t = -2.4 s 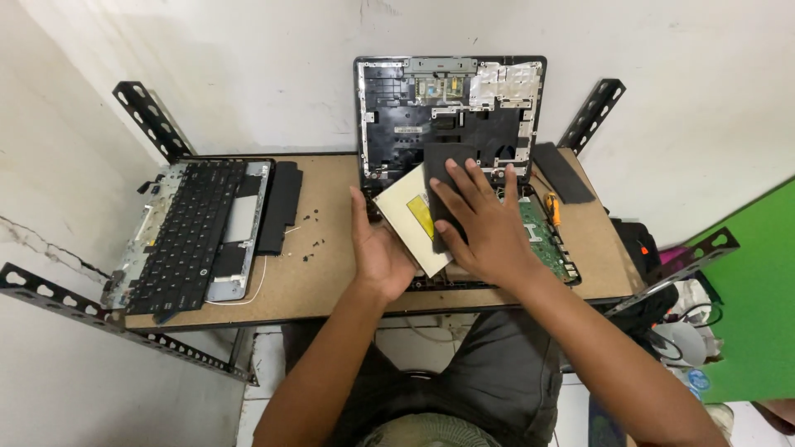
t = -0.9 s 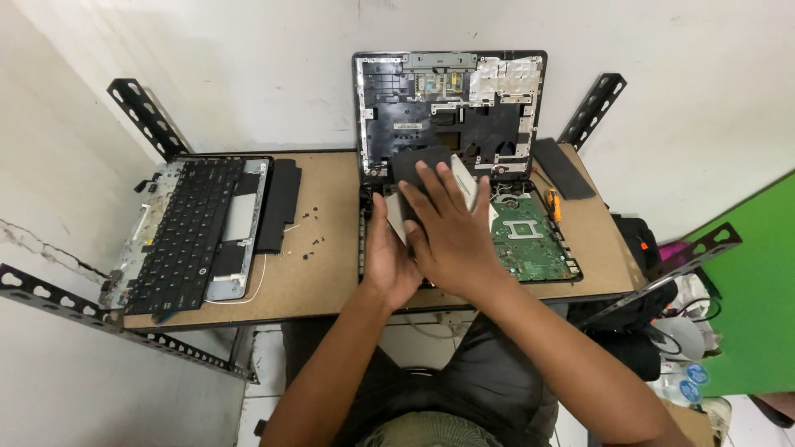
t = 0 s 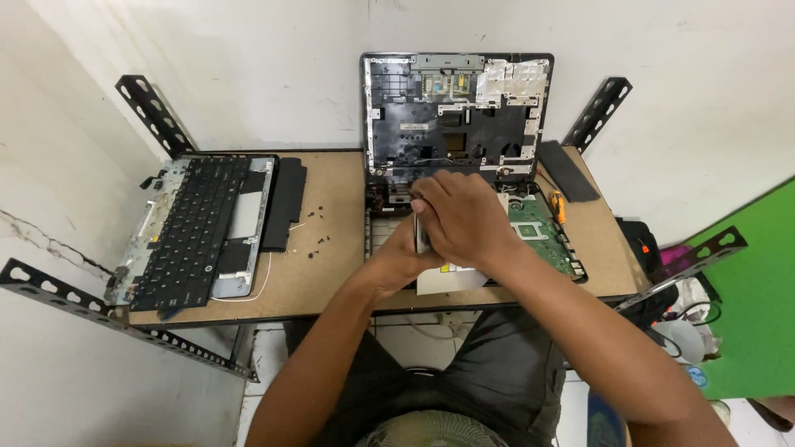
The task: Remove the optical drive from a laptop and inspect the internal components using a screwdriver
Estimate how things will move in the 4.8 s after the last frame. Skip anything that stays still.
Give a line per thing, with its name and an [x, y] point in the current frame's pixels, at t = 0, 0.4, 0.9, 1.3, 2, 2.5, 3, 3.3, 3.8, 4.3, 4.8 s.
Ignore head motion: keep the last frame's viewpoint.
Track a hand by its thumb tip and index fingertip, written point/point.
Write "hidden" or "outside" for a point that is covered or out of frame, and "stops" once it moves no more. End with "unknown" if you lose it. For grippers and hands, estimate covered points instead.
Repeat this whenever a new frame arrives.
silver optical drive with yellow label: [450, 255] [450, 243] [437, 229] [453, 212] [435, 244] [455, 225] [439, 230] [452, 206] [412, 206] [423, 230] [415, 209]
dark grey wiping cloth: [425, 214] [434, 183] [452, 192] [448, 197] [439, 208] [446, 209] [457, 227] [417, 204] [446, 225] [455, 224] [464, 223]
left hand: [453, 255]/[455, 217] [446, 261]/[448, 222] [435, 223]/[428, 207] [383, 183]/[424, 182] [423, 215]/[429, 207] [420, 193]/[441, 192] [393, 193]/[419, 204] [397, 180]/[423, 180] [354, 185]/[387, 181] [364, 207]/[402, 202] [386, 205]/[394, 190]
right hand: [416, 205]/[417, 191] [427, 147]/[439, 180] [463, 147]/[461, 160] [381, 238]/[382, 181] [496, 181]/[446, 145] [409, 245]/[418, 187] [441, 262]/[443, 210] [384, 260]/[393, 185] [422, 265]/[416, 216] [461, 194]/[457, 156] [467, 201]/[480, 191]

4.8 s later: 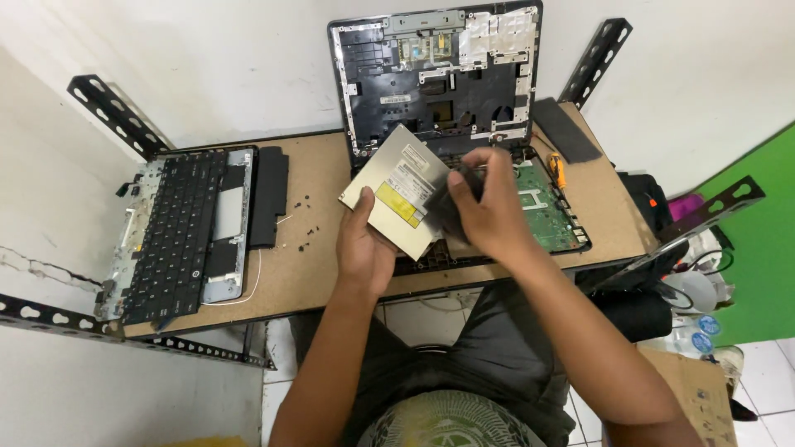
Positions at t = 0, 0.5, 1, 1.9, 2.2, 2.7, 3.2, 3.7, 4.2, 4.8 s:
silver optical drive with yellow label: [400, 192] [387, 173] [419, 209] [399, 194] [400, 196] [402, 198] [409, 200] [417, 192] [442, 190] [417, 218]
dark grey wiping cloth: [452, 204] [432, 218] [474, 207] [448, 238] [470, 202] [469, 205] [494, 176] [449, 177] [391, 202] [442, 180]
left hand: [367, 192]/[376, 174] [351, 186]/[356, 167] [391, 216]/[396, 197] [366, 205]/[378, 186] [373, 205]/[381, 182] [377, 210]/[386, 188] [385, 211]/[391, 188] [388, 191]/[412, 181] [348, 186]/[411, 174] [384, 207]/[407, 196]
right hand: [452, 180]/[466, 167] [422, 196]/[447, 180] [470, 179]/[487, 185] [424, 231]/[440, 228] [446, 193]/[460, 193] [447, 199]/[462, 200] [469, 166]/[484, 170] [439, 174]/[447, 152] [369, 239]/[356, 164] [413, 187]/[428, 122]

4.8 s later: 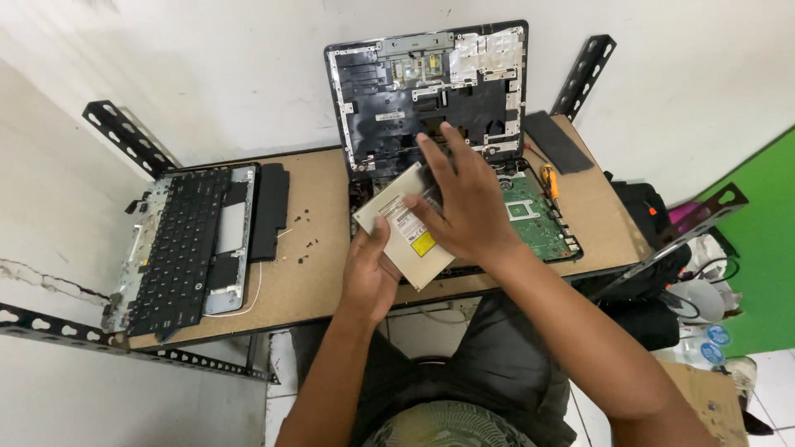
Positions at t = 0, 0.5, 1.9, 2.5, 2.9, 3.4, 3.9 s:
silver optical drive with yellow label: [410, 226] [416, 227] [392, 213] [408, 236] [400, 215] [405, 217] [386, 210]
dark grey wiping cloth: [431, 189] [468, 196] [381, 221] [385, 212] [404, 244] [431, 252] [411, 243]
left hand: [377, 216]/[400, 205] [375, 212]/[393, 205] [343, 210]/[391, 191] [356, 208]/[408, 194] [357, 222]/[393, 212] [357, 220]/[396, 204] [328, 216]/[381, 196]
right hand: [403, 196]/[417, 134] [426, 209]/[436, 217] [379, 243]/[375, 180] [389, 217]/[379, 167] [394, 260]/[396, 207] [415, 264]/[426, 242] [398, 247]/[411, 240]

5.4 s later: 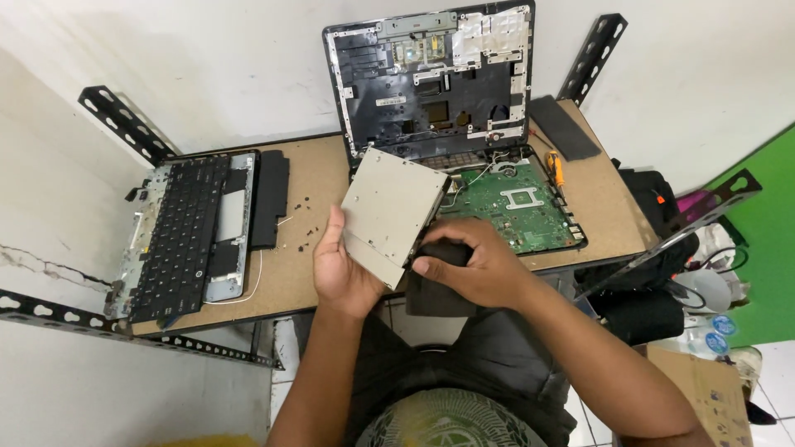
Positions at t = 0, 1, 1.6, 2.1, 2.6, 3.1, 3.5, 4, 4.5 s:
silver optical drive with yellow label: [391, 215] [393, 216] [388, 218] [390, 221] [392, 226] [392, 226] [406, 240] [411, 243] [412, 244]
dark grey wiping cloth: [439, 279] [449, 271] [455, 269] [457, 270] [460, 268] [453, 271] [465, 284] [471, 285] [473, 281]
left hand: [331, 205]/[372, 185] [332, 205]/[376, 184] [321, 211]/[368, 190] [321, 213]/[367, 193] [322, 217]/[373, 197] [323, 220]/[376, 203] [352, 227]/[387, 210] [362, 230]/[393, 213] [361, 232]/[394, 214]
right hand: [414, 258]/[417, 250] [422, 266]/[434, 255] [428, 255]/[431, 244] [429, 258]/[432, 248] [430, 270]/[439, 257] [432, 276]/[439, 268] [428, 293]/[439, 283] [428, 295]/[447, 286] [430, 294]/[440, 286]

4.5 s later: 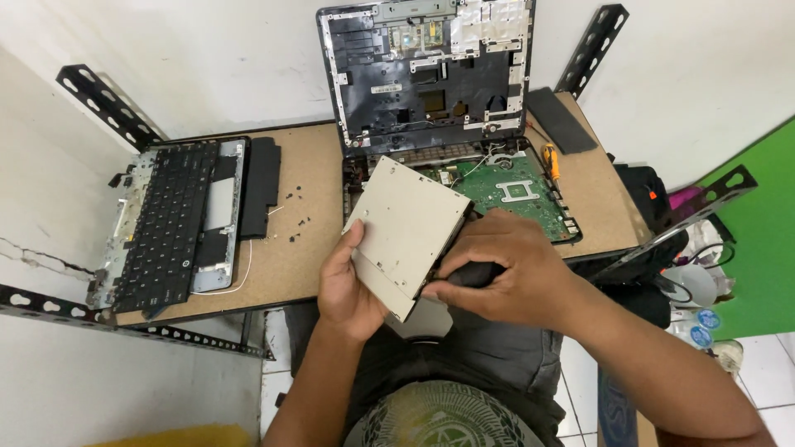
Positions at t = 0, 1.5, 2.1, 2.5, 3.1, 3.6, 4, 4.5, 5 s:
dark grey wiping cloth: [470, 274] [454, 277] [451, 271] [452, 281] [451, 285] [458, 286] [471, 276] [484, 265] [485, 261]
left hand: [355, 223]/[389, 206] [358, 216]/[389, 204] [357, 219]/[381, 204] [357, 218]/[376, 201] [367, 224]/[377, 213] [372, 230]/[382, 220] [359, 220]/[367, 197] [358, 230]/[352, 192] [370, 229]/[363, 209]
right hand: [425, 287]/[436, 280] [409, 287]/[422, 274] [410, 282]/[420, 273] [424, 262]/[431, 252] [424, 259]/[431, 257] [427, 250]/[433, 253] [437, 252]/[442, 256] [454, 260]/[456, 254] [466, 240]/[457, 242]

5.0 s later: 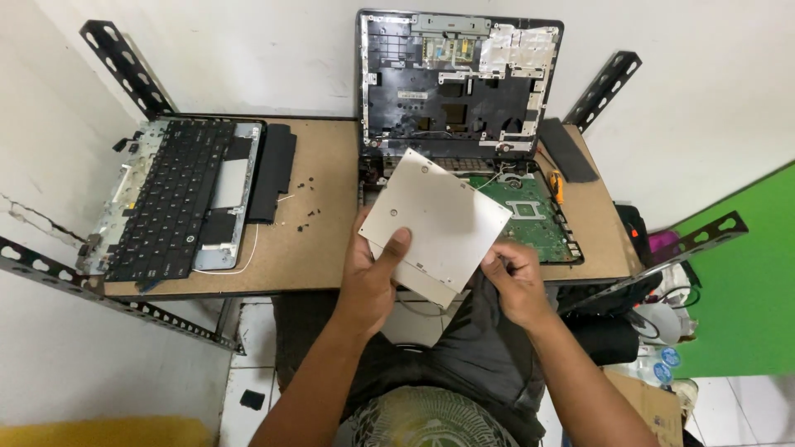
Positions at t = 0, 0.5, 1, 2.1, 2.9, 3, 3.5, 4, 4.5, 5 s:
silver optical drive with yellow label: [434, 227] [447, 232] [460, 237] [405, 210] [390, 210] [388, 208] [367, 203] [394, 217] [405, 221] [411, 226]
dark grey wiping cloth: [497, 273] [499, 274] [507, 270] [597, 195] [586, 170] [589, 174] [589, 187] stops
orange-handled screwdriver: [558, 187] [558, 187] [558, 187] [558, 187] [558, 187] [558, 187] [558, 187] [558, 187] [560, 199] [562, 211]
left hand: [402, 227]/[394, 207] [435, 253]/[424, 234] [442, 262]/[439, 238] [390, 229]/[377, 213] [366, 218]/[354, 203] [364, 216]/[351, 202] [348, 211]/[330, 199] [391, 241]/[379, 221] [394, 241]/[397, 222] [398, 242]/[402, 222]
right hand: [483, 251]/[473, 252] [484, 254]/[478, 257] [496, 248]/[496, 262] [654, 165]/[626, 179] [608, 173]/[613, 163] [605, 182]/[612, 168] [627, 185]/[631, 174] [575, 239]/[571, 232] [581, 241]/[578, 239] [586, 248]/[576, 244]

